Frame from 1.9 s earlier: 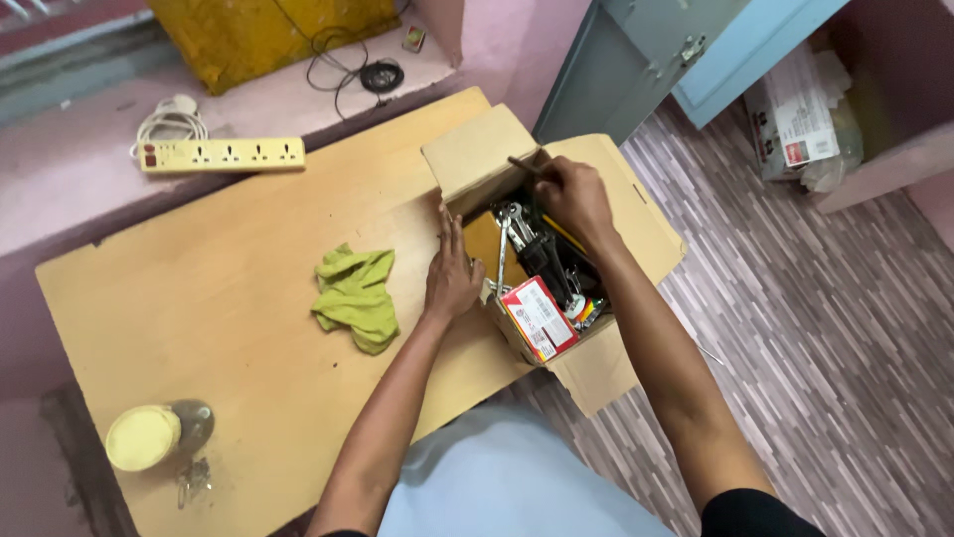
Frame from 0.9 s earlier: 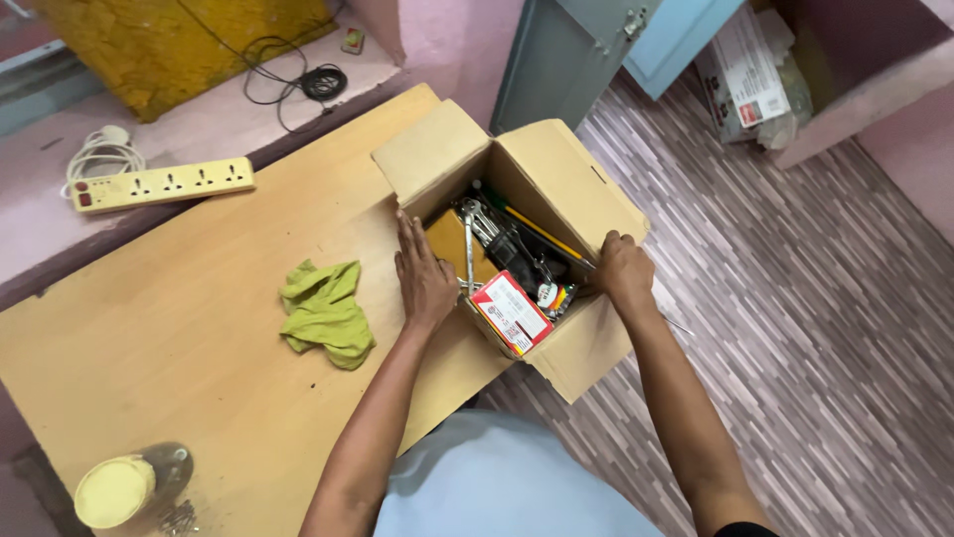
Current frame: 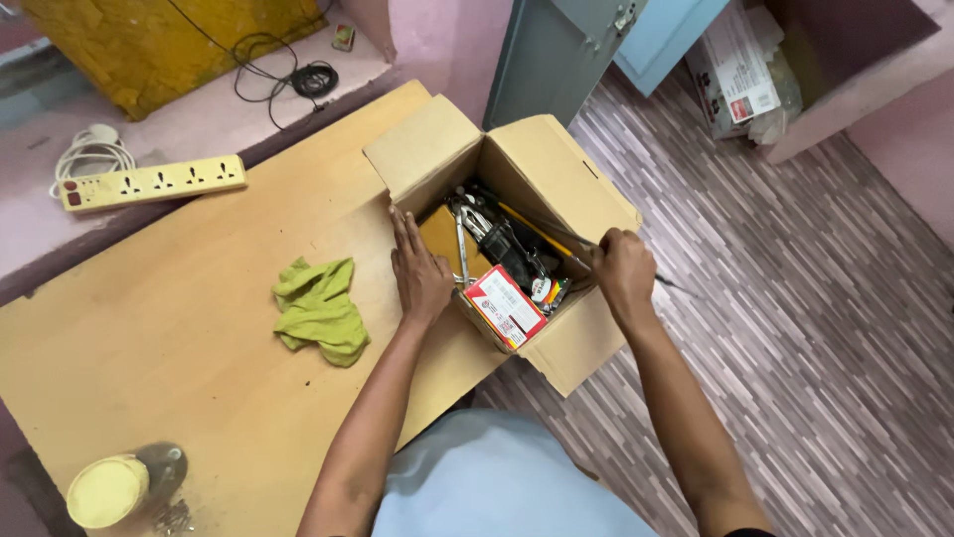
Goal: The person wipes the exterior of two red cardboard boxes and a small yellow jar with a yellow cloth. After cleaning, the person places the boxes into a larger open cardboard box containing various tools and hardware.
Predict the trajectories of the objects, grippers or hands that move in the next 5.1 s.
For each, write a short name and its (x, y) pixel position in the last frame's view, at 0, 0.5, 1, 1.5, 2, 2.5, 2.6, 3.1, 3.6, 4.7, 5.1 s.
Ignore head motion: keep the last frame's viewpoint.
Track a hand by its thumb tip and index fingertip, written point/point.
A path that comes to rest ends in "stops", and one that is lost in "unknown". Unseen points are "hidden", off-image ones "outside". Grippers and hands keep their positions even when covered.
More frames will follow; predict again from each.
yellow-green cloth: (319, 309) (319, 309) (319, 309) (319, 309) (299, 299) (203, 354) (203, 360) (242, 342) (302, 324) (220, 291) (212, 292)
jar with yellow lid: (124, 486) (124, 486) (124, 486) (124, 486) (124, 486) (122, 476) (126, 473) (173, 393) (230, 373) (232, 320) (221, 332)
left hand: (434, 255)/(402, 211) (443, 251)/(405, 210) (414, 275)/(380, 244) (279, 389)/(235, 363) (177, 452)/(102, 436) (139, 488)/(13, 514) (137, 489)/(36, 509) (177, 432)/(69, 413) (241, 429)/(158, 387) (236, 334)/(162, 338) (237, 340)/(144, 342)
right hand: (593, 245)/(605, 247) (591, 270)/(598, 263) (468, 287)/(478, 258) (335, 358)/(292, 323) (279, 333)/(282, 312) (183, 378)/(189, 349) (181, 388)/(186, 357) (198, 368)/(200, 350) (260, 338)/(260, 334) (184, 370)/(175, 327) (199, 362)/(187, 334)

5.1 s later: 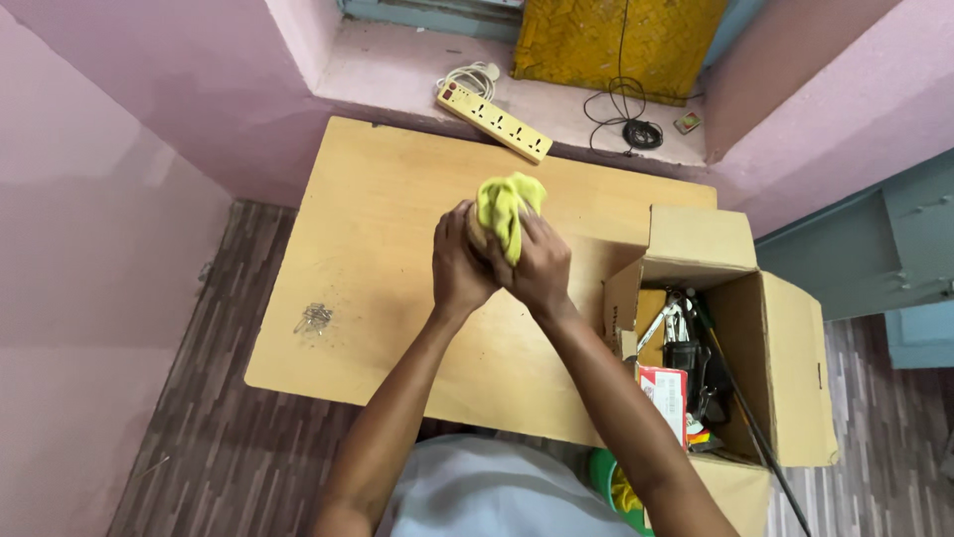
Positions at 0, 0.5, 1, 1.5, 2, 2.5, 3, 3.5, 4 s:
yellow-green cloth: (508, 209) (502, 207) (498, 204) (510, 187) (517, 222) (525, 218) (492, 231) (459, 227) (466, 246)
jar with yellow lid: (484, 236) (505, 244) (515, 249) (519, 242) (473, 209) (482, 196) (468, 197) (437, 211) (423, 225)
left hand: (509, 248)/(475, 202) (535, 268)/(493, 207) (542, 275)/(499, 209) (544, 273)/(502, 202) (498, 212)/(465, 191) (511, 198)/(475, 182) (488, 201)/(468, 181) (464, 222)/(447, 199) (447, 234)/(425, 209)
right hand: (490, 240)/(502, 218) (502, 208)/(504, 187) (515, 220)/(501, 183) (513, 188)/(512, 180) (514, 245)/(531, 210) (515, 247)/(530, 213) (494, 257)/(523, 221) (457, 259)/(489, 232) (464, 260)/(476, 241)

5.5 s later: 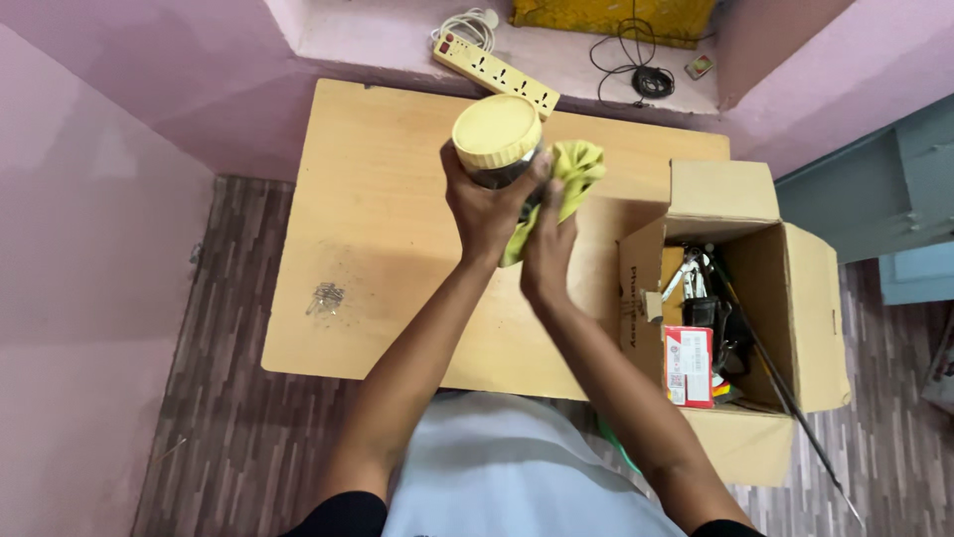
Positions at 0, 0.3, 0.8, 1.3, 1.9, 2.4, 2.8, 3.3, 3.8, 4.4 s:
yellow-green cloth: (563, 185) (559, 205) (543, 229) (514, 256) (549, 227) (526, 217) (487, 173) (461, 176) (466, 178) (488, 203)
jar with yellow lid: (501, 155) (508, 170) (509, 169) (482, 175) (514, 209) (476, 204) (439, 228) (414, 237) (444, 218) (490, 182)
left hand: (544, 159)/(479, 133) (542, 183)/(489, 143) (553, 186)/(484, 139) (519, 178)/(460, 149) (544, 230)/(504, 169) (505, 213)/(467, 166) (460, 240)/(437, 187) (436, 257)/(414, 187) (475, 245)/(435, 178) (516, 221)/(473, 162)
right hand: (557, 184)/(541, 170) (585, 163)/(537, 151) (587, 177)/(539, 164) (538, 202)/(508, 208) (572, 169)/(535, 174) (541, 185)/(507, 187) (506, 181)/(477, 166) (480, 184)/(456, 174) (460, 174)/(470, 180) (508, 210)/(503, 181)

